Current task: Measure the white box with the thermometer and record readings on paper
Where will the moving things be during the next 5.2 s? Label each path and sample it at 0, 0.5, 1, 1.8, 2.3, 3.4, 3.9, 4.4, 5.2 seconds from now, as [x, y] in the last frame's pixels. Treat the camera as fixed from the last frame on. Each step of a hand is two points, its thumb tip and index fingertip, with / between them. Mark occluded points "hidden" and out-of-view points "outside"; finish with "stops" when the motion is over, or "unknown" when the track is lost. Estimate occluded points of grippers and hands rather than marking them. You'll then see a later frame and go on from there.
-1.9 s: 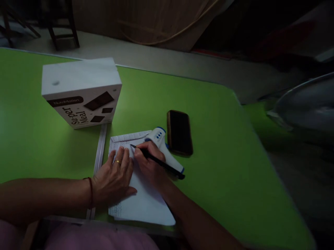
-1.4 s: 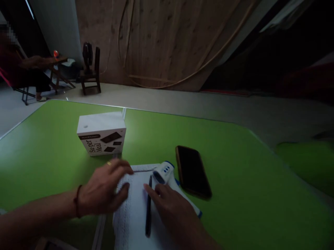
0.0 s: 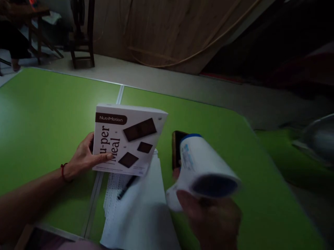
white Super Meal box: [127, 140] [135, 137] [134, 137] [134, 137] [132, 137] [99, 114] stops
white and blue infrared thermometer: [167, 168] [181, 182] [159, 173] [160, 173] [216, 165] [162, 162] stops
black pen: [127, 187] hidden hidden hidden hidden hidden [126, 182] [162, 186] [158, 182]
left hand: [112, 157]/[108, 140] [119, 163]/[117, 139] [119, 165]/[117, 138] [119, 167]/[118, 138] [115, 165]/[110, 144] unknown

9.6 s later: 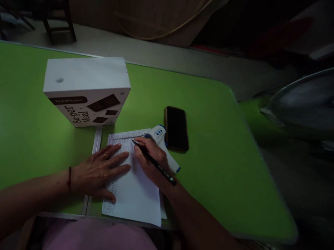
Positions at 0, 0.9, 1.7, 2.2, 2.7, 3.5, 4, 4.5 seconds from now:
white Super Meal box: [89, 92] [89, 92] [98, 102] [127, 139] stops
white and blue infrared thermometer: [160, 140] [160, 140] [160, 140] [162, 133] [198, 142] [160, 156] [157, 156] [162, 156]
black pen: [154, 162] [140, 161] [148, 157] [151, 180] stops
left hand: [119, 206]/[129, 168] [120, 192]/[126, 161] [91, 125]/[92, 115] [114, 155]/[116, 138] [114, 155]/[111, 136] [113, 157]/[112, 139] [114, 157]/[111, 138] [114, 156]/[110, 134]
right hand: [137, 147]/[133, 146] [141, 179]/[135, 173] [142, 184]/[139, 172] [161, 143]/[164, 143] [178, 155]/[164, 143] [153, 166]/[147, 168] [151, 165]/[145, 166] [157, 164]/[148, 158]

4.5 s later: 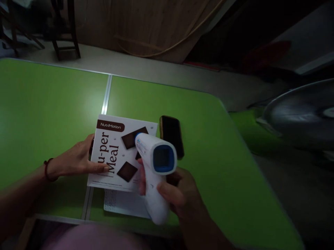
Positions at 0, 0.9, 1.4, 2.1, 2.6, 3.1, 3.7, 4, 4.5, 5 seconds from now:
white Super Meal box: [122, 153] [121, 152] [89, 110] stops
white and blue infrared thermometer: [155, 171] [157, 149] [155, 155] [154, 158] stops
black pen: [146, 195] [146, 195] [146, 195] [149, 176] [151, 181] [149, 169] [148, 169] [149, 168] stops
left hand: [111, 169]/[107, 147] [110, 168]/[107, 147] [88, 138]/[76, 119] [116, 201]/[121, 168] [114, 208]/[121, 172] [112, 210]/[121, 171] stops
right hand: [150, 179]/[143, 173] [149, 154]/[156, 156] [135, 166]/[134, 161] [137, 167]/[134, 161] [130, 165]/[129, 160] [131, 157]/[131, 159] stops

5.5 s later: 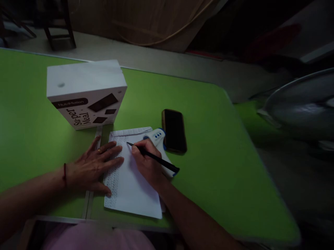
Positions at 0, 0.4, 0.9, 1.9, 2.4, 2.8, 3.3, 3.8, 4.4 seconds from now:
white Super Meal box: [88, 96] [88, 96] [88, 96] [88, 96] [88, 96] [87, 96] [124, 140] stops
white and blue infrared thermometer: [158, 142] [158, 142] [158, 142] [158, 142] [158, 142] [158, 142] [162, 139] [165, 141] [152, 158]
black pen: [153, 156] [154, 157] [154, 157] [139, 168] [141, 170] [143, 175] [144, 184] stops
right hand: [134, 146]/[135, 149] [135, 146]/[136, 149] [135, 146]/[136, 149] [138, 155]/[127, 152] [137, 182]/[138, 177] [140, 192]/[139, 178] [153, 165]/[152, 162] [157, 146]/[159, 143] [149, 175]/[131, 155]

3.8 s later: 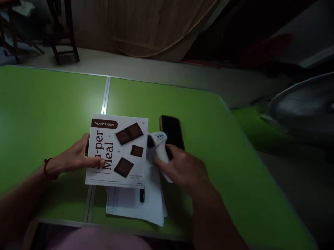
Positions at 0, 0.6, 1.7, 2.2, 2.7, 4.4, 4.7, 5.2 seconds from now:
white Super Meal box: [117, 151] [119, 151] [120, 151] [119, 151] [119, 151] [85, 110] stops
white and blue infrared thermometer: [161, 151] [140, 171] [140, 169] [140, 169] [164, 156] [154, 161] stops
black pen: [142, 194] [142, 194] [142, 194] [142, 194] [142, 194] [158, 188] [146, 185] [148, 180]
left hand: [108, 163]/[104, 146] [109, 165]/[104, 144] [108, 166]/[104, 145] [108, 166]/[104, 143] [107, 165]/[104, 144] [100, 159]/[99, 142] [119, 196]/[123, 171] [117, 196]/[122, 172]
right hand: [155, 155]/[158, 152] [143, 186]/[128, 165] [136, 184]/[128, 177] [134, 187]/[125, 177] [157, 171]/[152, 159] [134, 170]/[131, 165] [130, 169]/[126, 162] [132, 166]/[131, 165]

